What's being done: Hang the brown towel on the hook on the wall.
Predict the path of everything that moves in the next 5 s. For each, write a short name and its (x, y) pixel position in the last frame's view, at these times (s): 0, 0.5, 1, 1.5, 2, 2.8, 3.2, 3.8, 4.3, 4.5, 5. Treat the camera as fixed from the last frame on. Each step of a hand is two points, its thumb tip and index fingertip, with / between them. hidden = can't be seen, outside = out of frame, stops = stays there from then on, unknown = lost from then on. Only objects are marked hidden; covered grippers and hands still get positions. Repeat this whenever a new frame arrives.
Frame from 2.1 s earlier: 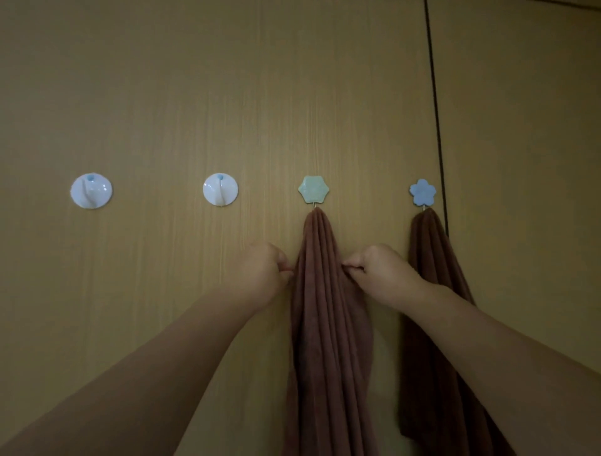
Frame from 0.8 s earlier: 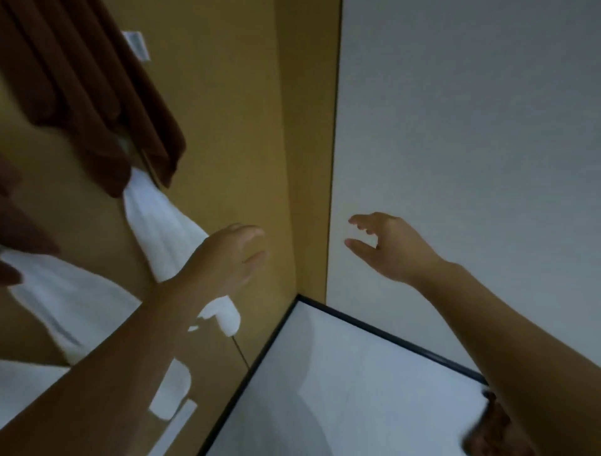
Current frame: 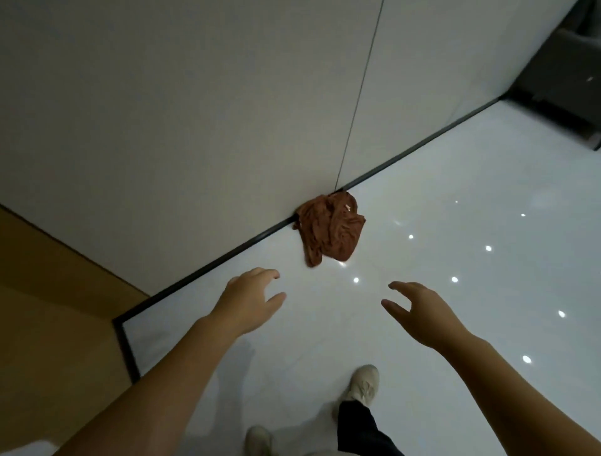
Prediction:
brown towel: (338, 230) (338, 230) (338, 230) (338, 230) (338, 230) (338, 230) (342, 225) (342, 228) (352, 190) (360, 151) (418, 2)
left hand: (285, 289)/(278, 270) (381, 243)/(370, 231) (397, 189)/(389, 184) (377, 134)/(372, 134) (400, 158)/(392, 161) (349, 227)/(348, 226) (345, 222)/(346, 222) (343, 218)/(344, 218) (347, 184)/(346, 182) (356, 135)/(352, 131) outside
right hand: (381, 299)/(387, 281) (466, 249)/(466, 240) (468, 181)/(467, 177) (446, 145)/(444, 146) (435, 139)/(430, 142) (361, 210)/(361, 210) (357, 212)/(360, 213) (355, 216)/(357, 217) (358, 173)/(357, 175) (367, 129)/(364, 131) outside

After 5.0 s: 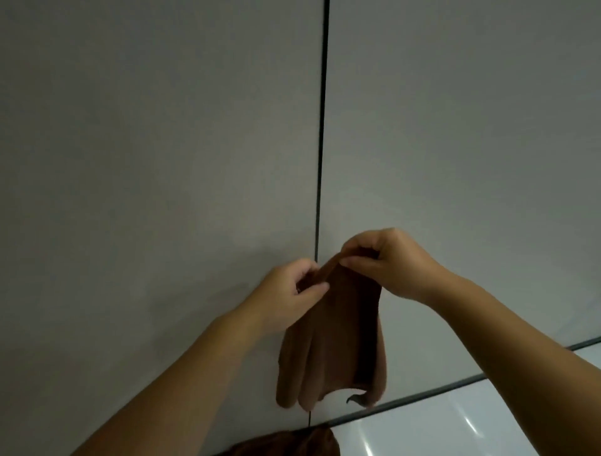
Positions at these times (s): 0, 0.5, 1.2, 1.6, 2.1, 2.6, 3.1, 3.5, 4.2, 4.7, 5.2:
brown towel: (336, 334) (312, 287) (310, 273) (267, 271) (357, 295) (281, 320) (200, 333) (294, 335) (160, 352) (74, 369) outside
left hand: (327, 282)/(326, 285) (323, 141)/(332, 145) (283, 129)/(292, 133) outside (288, 209)/(270, 159) (193, 89)/(219, 90) (72, 197)/(96, 185) (191, 217)/(207, 214) (33, 316)/(62, 298) outside unknown
right hand: (343, 260)/(336, 261) (356, 209)/(353, 196) (310, 108)/(292, 130) (324, 232)/(306, 242) (299, 120)/(288, 143) (321, 204)/(332, 231) (207, 226)/(231, 245) (177, 211)/(207, 214) (18, 226)/(45, 237) outside unknown

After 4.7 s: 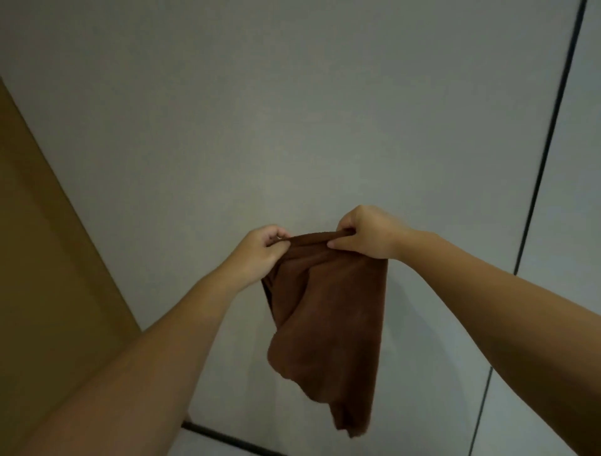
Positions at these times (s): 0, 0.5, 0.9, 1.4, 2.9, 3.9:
brown towel: (331, 315) (247, 338) outside outside outside outside
left hand: (287, 243)/(297, 244) (177, 284)/(186, 288) outside unknown
right hand: (328, 240)/(341, 248) (234, 282)/(238, 285) (59, 352)/(76, 353) outside unknown

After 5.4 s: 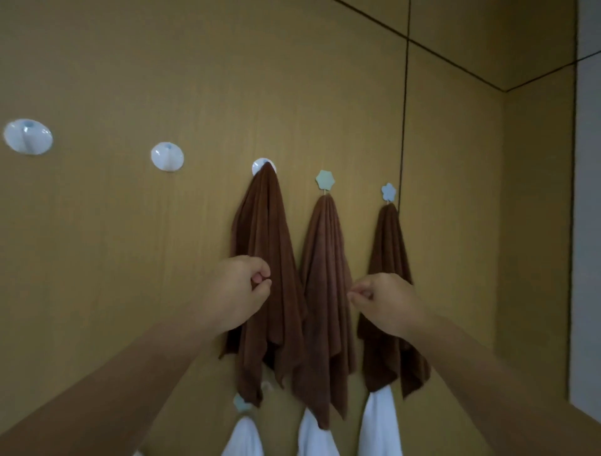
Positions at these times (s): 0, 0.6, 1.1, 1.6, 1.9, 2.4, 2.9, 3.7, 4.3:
left hand: (269, 278)/(271, 275) outside outside unknown
right hand: (349, 290)/(346, 297) outside unknown

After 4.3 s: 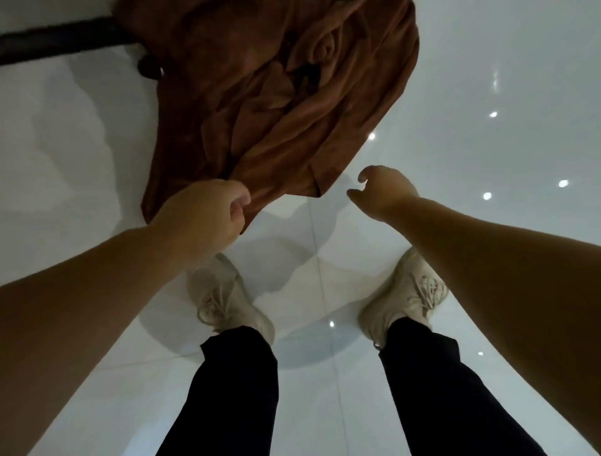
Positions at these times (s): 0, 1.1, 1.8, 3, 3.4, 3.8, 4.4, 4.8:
brown towel: (305, 118) hidden (304, 84) hidden hidden hidden hidden hidden

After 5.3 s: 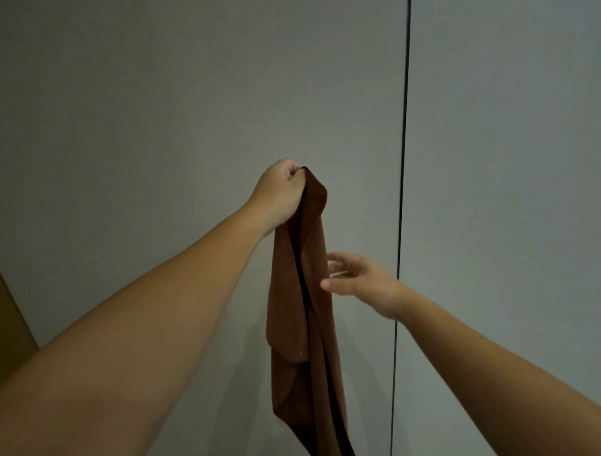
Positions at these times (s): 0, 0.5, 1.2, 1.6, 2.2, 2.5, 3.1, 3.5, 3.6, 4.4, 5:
brown towel: (302, 310) (264, 311) (222, 309) (257, 331) (197, 319) (168, 343) (113, 391) outside outside hidden hidden
left hand: (300, 168)/(307, 181) (251, 168)/(253, 182) (148, 195)/(146, 215) (209, 250)/(217, 244) (150, 200)/(153, 218) (99, 268)/(96, 287) (71, 289)/(83, 293) outside outside unknown
right hand: (321, 285)/(319, 258) (291, 278)/(281, 280) (261, 261)/(253, 274) (227, 230)/(227, 242) (255, 281)/(249, 289) (205, 259)/(207, 272) (88, 265)/(94, 273) (91, 321)/(71, 332) (59, 331)/(42, 338) unknown

